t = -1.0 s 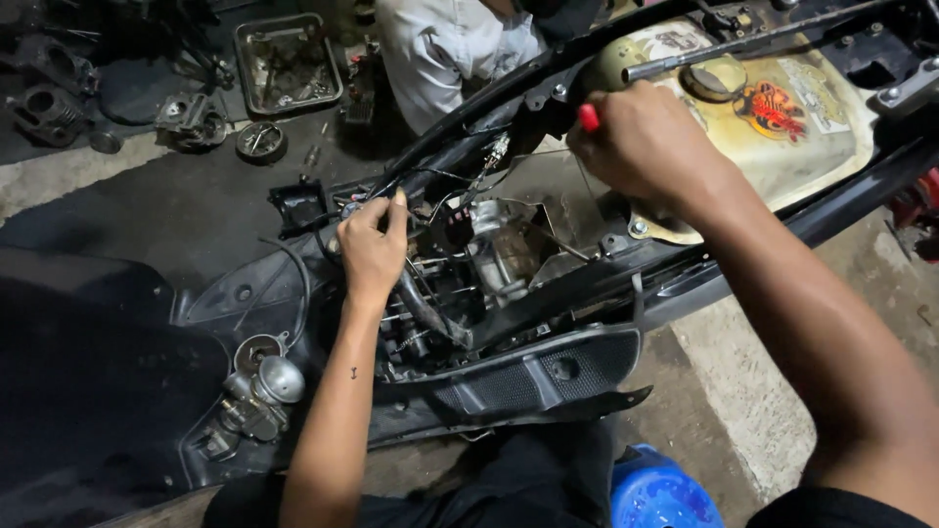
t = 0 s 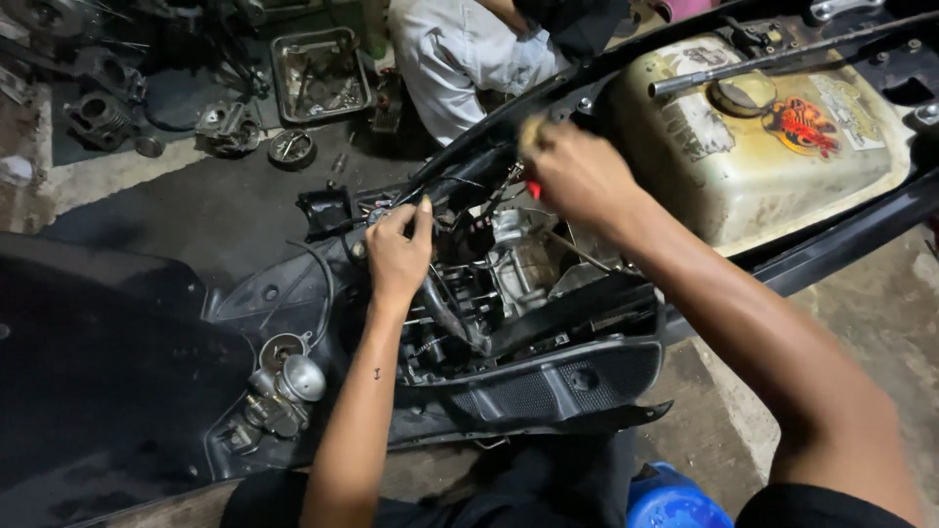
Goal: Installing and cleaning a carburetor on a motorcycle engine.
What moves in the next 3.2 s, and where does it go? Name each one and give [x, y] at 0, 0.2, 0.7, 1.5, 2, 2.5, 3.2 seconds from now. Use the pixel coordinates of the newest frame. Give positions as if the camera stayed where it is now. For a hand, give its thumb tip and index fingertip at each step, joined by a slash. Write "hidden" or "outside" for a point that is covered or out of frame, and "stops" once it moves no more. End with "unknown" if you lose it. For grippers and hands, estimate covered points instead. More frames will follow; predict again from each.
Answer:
red-handled cleaning brush: [534, 173] [546, 164] [553, 131] [727, 176] [716, 241] [668, 310] [619, 268]
right hand: [539, 186]/[539, 172] [556, 157]/[544, 126] [561, 130]/[571, 130] [696, 199]/[699, 210] [681, 251]/[691, 275] [651, 306]/[655, 314] [612, 265]/[638, 286]

